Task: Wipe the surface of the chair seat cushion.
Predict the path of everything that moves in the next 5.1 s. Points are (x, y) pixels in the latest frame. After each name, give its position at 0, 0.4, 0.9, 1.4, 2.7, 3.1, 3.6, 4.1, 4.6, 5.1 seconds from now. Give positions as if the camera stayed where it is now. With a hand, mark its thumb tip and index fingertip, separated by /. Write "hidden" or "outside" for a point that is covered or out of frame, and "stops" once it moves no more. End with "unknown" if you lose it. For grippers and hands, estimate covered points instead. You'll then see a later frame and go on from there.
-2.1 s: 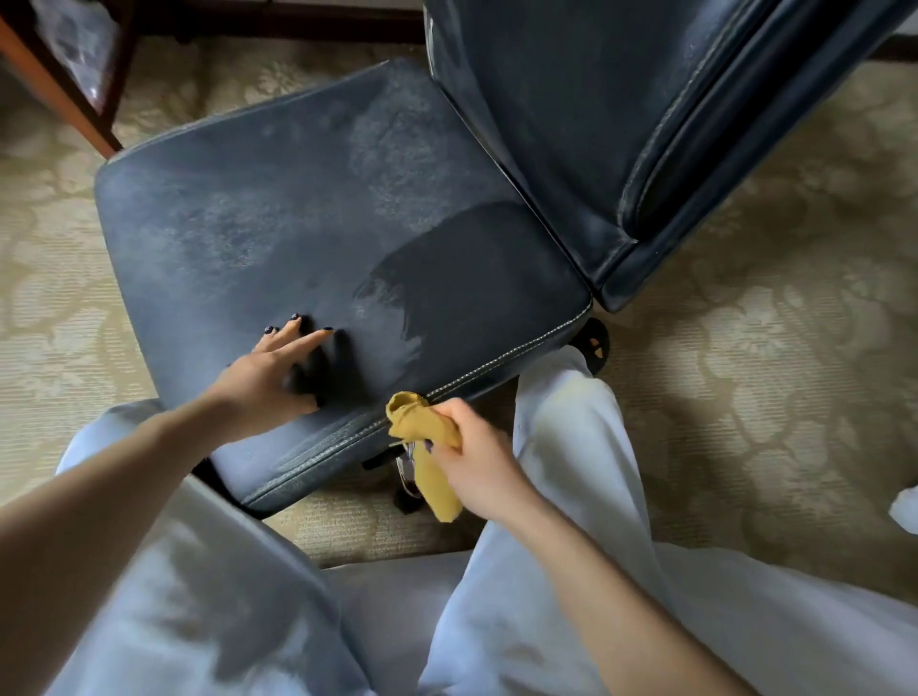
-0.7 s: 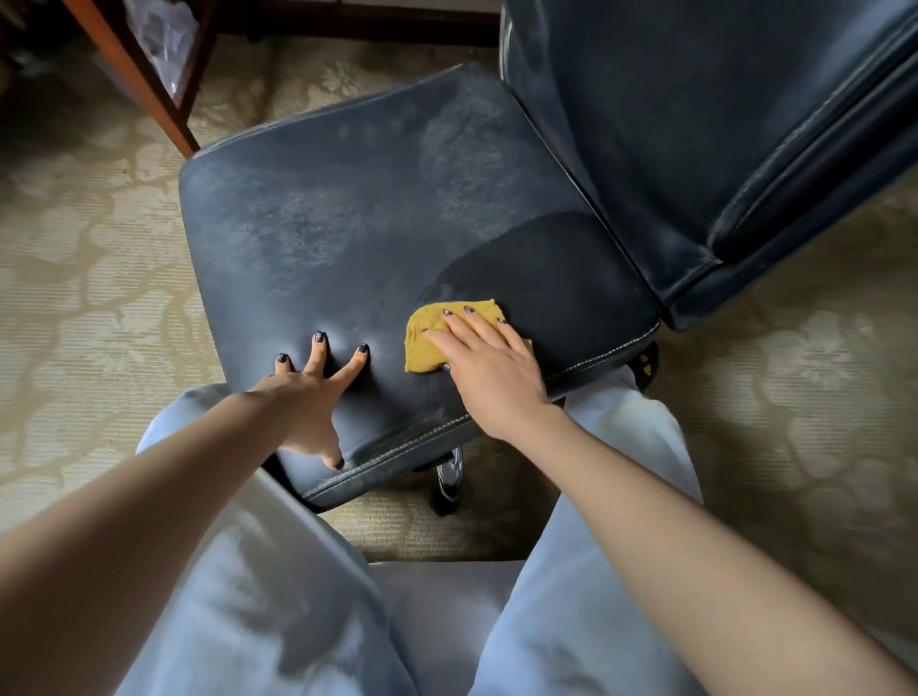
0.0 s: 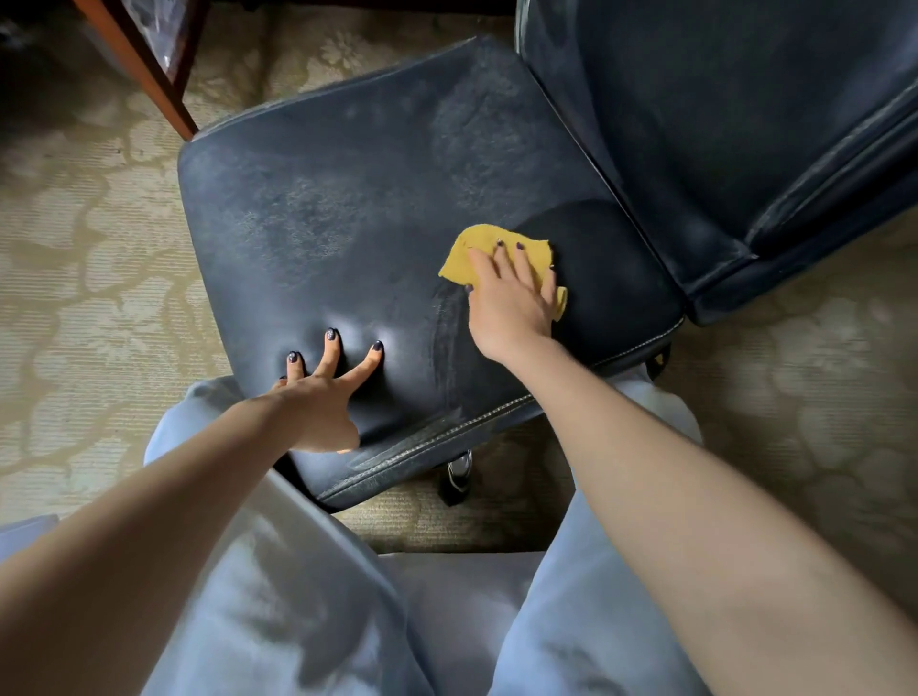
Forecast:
yellow cleaning cloth: (496, 261) (447, 348) (521, 379) (608, 292) (515, 388) (624, 309) (623, 258) (473, 243) (424, 320) (498, 222)
left hand: (340, 433)/(381, 345) (343, 424)/(380, 343) (338, 419)/(381, 342) (338, 422)/(383, 344) (327, 409)/(381, 341) stops
right hand: (478, 283)/(474, 251) (425, 394)/(413, 357) (532, 419)/(511, 392) (596, 307)/(601, 278) (526, 426)/(502, 401) (617, 332)/(614, 301) (608, 260)/(621, 243) (446, 254)/(448, 237) (415, 348)/(398, 324) (496, 243)/(486, 215)

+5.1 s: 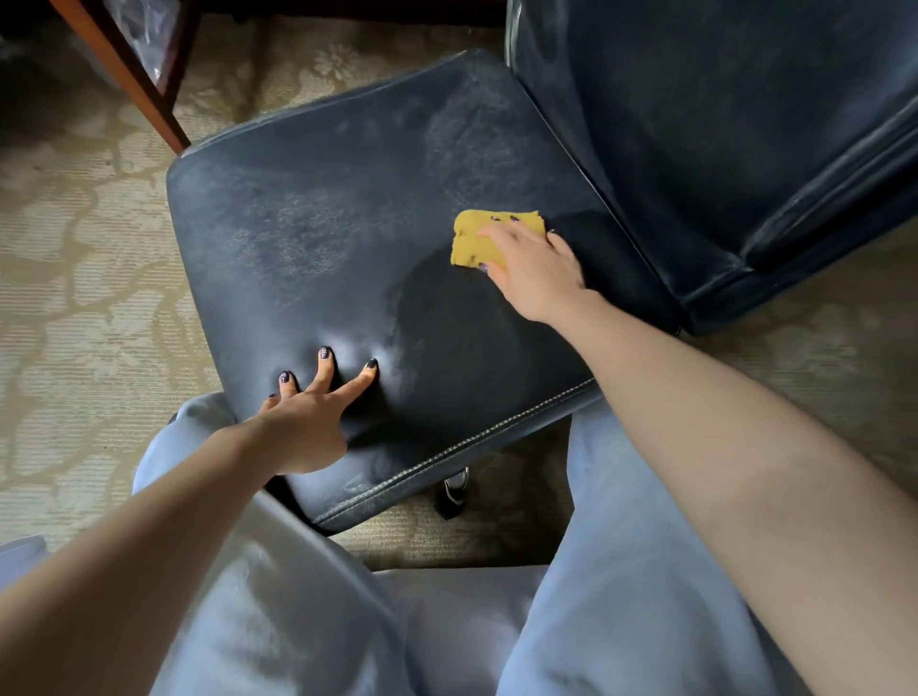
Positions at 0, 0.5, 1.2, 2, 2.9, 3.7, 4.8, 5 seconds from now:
yellow cleaning cloth: (492, 237) (607, 250) (462, 413) (416, 304) (596, 309) (426, 483) (436, 399) (426, 459)
black leather swivel chair: (459, 268) (459, 268) (459, 268) (459, 268) (449, 261) (441, 266) stops
left hand: (322, 426)/(373, 356) (321, 422)/(374, 357) (323, 420)/(373, 356) (330, 425)/(373, 356) (408, 448)/(420, 366) (351, 515)/(353, 421) (367, 531)/(353, 408) (368, 527)/(351, 407)
right hand: (489, 258)/(479, 229) (596, 270)/(608, 237) (450, 459)/(441, 422) (417, 316)/(396, 301) (581, 335)/(588, 296) (432, 531)/(404, 498) (440, 432)/(416, 399) (435, 504)/(405, 470)

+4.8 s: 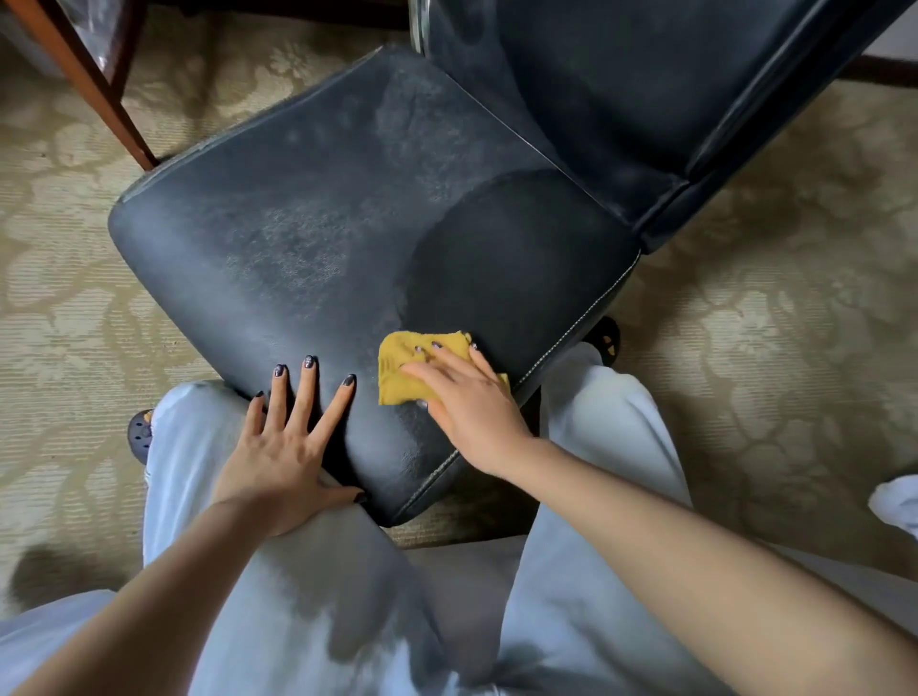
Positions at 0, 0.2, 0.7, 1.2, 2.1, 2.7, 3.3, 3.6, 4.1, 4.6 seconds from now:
yellow cleaning cloth: (426, 366) (420, 422) (463, 382) (454, 269) (411, 479) (353, 353) (486, 252) (453, 344) (395, 482) (529, 336)
left hand: (363, 496)/(344, 381) (365, 491)/(342, 380) (361, 501)/(344, 381) (361, 504)/(345, 379) (349, 479)/(319, 361) (316, 455)/(313, 354) (314, 454)/(324, 366) (314, 450)/(323, 359) (349, 463)/(345, 357) (421, 469)/(422, 368)
right hand: (431, 397)/(407, 368) (430, 463)/(400, 433) (478, 413)/(455, 382) (442, 280)/(433, 261) (416, 520)/(389, 525) (373, 375)/(356, 358) (486, 267)/(483, 245) (441, 377)/(437, 350) (410, 511)/(381, 507) (533, 364)/(519, 330)

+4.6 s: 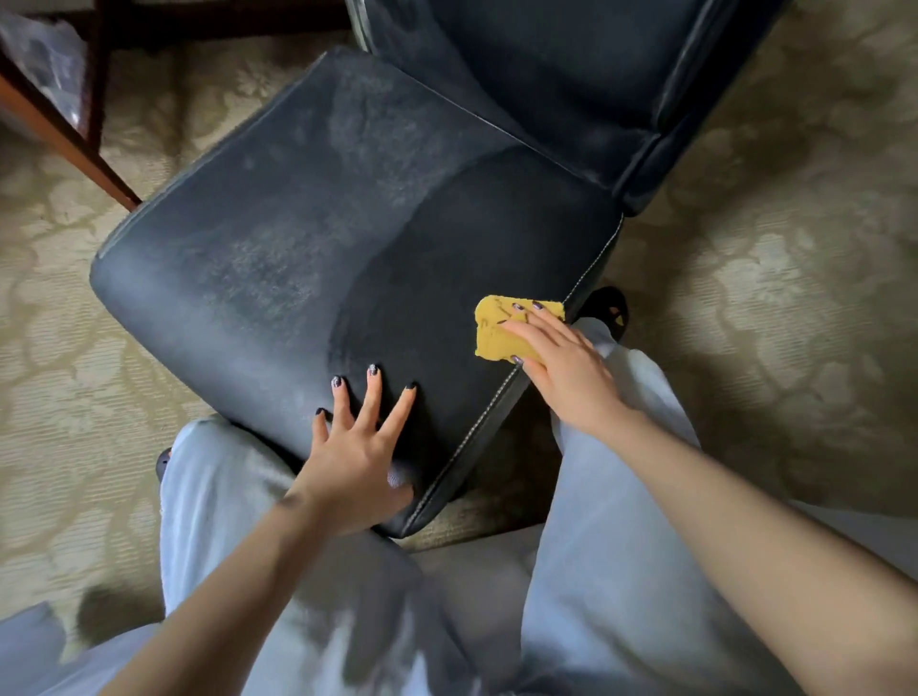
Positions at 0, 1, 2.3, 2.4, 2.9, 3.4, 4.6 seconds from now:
yellow cleaning cloth: (515, 327) (501, 372) (577, 298) (564, 314) (504, 396) (558, 397) (493, 423)
left hand: (419, 480)/(407, 378) (402, 504)/(413, 380) (404, 495)/(418, 382) (405, 493)/(417, 381) (406, 495)/(415, 380) stops
right hand: (523, 355)/(504, 322) (490, 403)/(499, 368) (565, 319)/(586, 279) (546, 344)/(561, 297) (496, 433)/(486, 380) (577, 392)/(562, 353) (482, 461)/(469, 439)

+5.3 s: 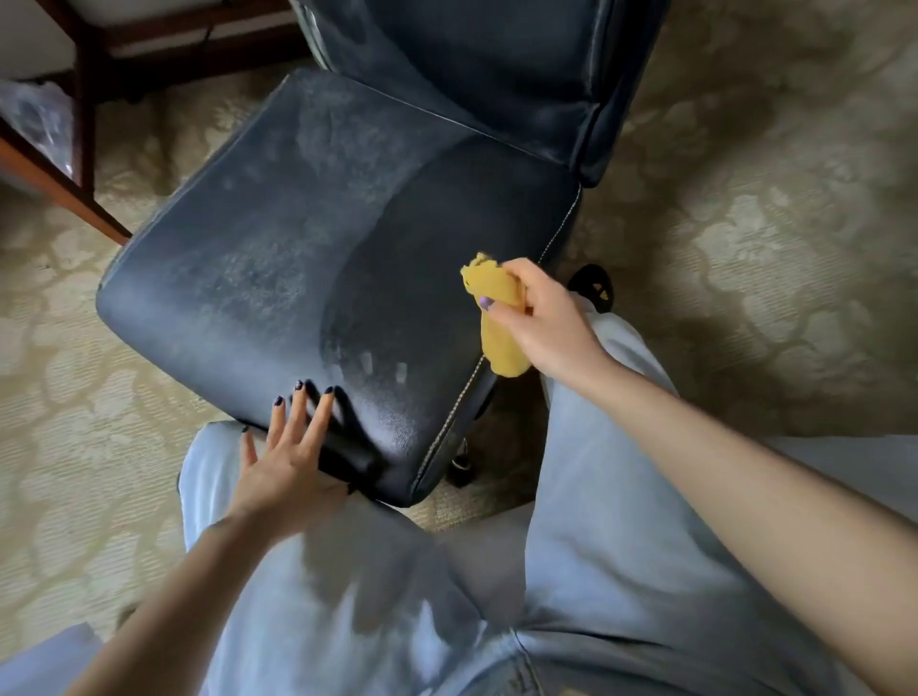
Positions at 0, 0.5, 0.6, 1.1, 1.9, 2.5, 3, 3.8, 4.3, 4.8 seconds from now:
yellow cleaning cloth: (498, 311) (408, 388) (405, 413) (431, 448) (450, 371) (449, 439) (525, 314) (378, 351) (340, 374) (414, 252)
left hand: (351, 479)/(318, 383) (341, 473)/(307, 391) (343, 471)/(306, 392) (339, 475)/(307, 394) (333, 479)/(313, 398) (332, 480)/(313, 400) (329, 478)/(313, 397) (326, 474)/(317, 412) (324, 471)/(313, 405) (348, 427)/(320, 374)
right hand: (480, 297)/(485, 286) (405, 448)/(373, 432) (416, 477)/(387, 473) (469, 451)/(456, 474) (479, 390)/(465, 393) (483, 476)/(466, 473) (549, 320)/(537, 339) (378, 394)/(359, 370) (365, 405)/(332, 390) (416, 276)/(400, 247)

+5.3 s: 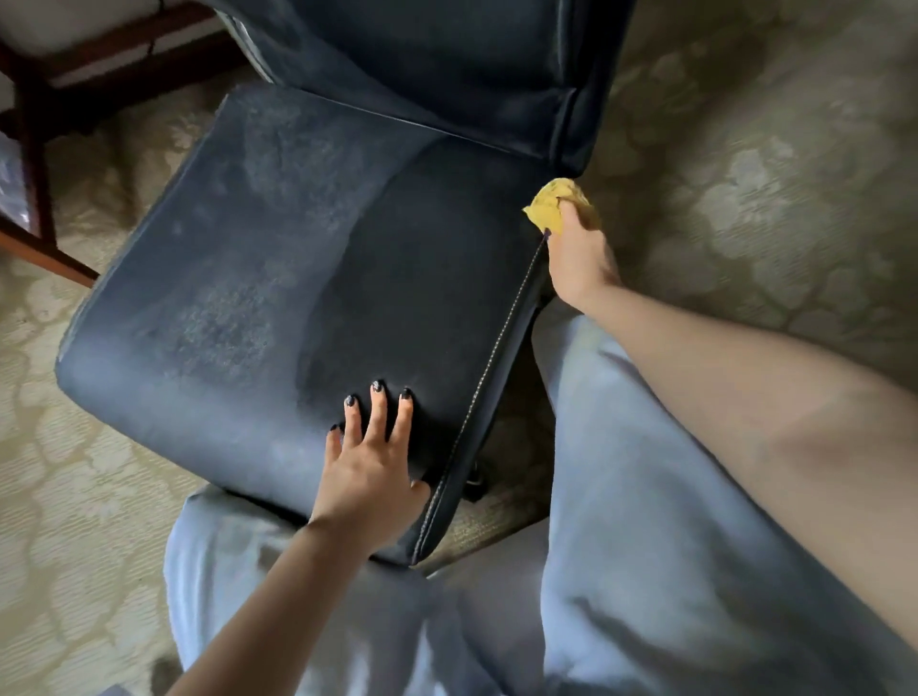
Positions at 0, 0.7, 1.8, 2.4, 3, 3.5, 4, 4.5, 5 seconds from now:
yellow cleaning cloth: (559, 208) (492, 370) (554, 212) (481, 348) (399, 529) (381, 535) (450, 477) (496, 356) (503, 235)
black leather swivel chair: (359, 265) (352, 271) (352, 271) (352, 271) (352, 271) (352, 271) (336, 272) (312, 268) (305, 261)
left hand: (426, 467)/(403, 381) (427, 468)/(410, 384) (413, 462)/(414, 379) (411, 466)/(408, 381) (352, 496)/(336, 417) (321, 527)/(302, 449) (311, 495)/(335, 436) (394, 462)/(419, 405) (387, 455)/(403, 394)
right hand: (555, 233)/(560, 204) (485, 425)/(485, 405) (543, 236)/(545, 228) (483, 403)/(484, 388) (417, 583)/(393, 582) (394, 555)/(401, 569) (469, 496)/(446, 504) (514, 370)/(493, 347) (518, 234)/(510, 230)

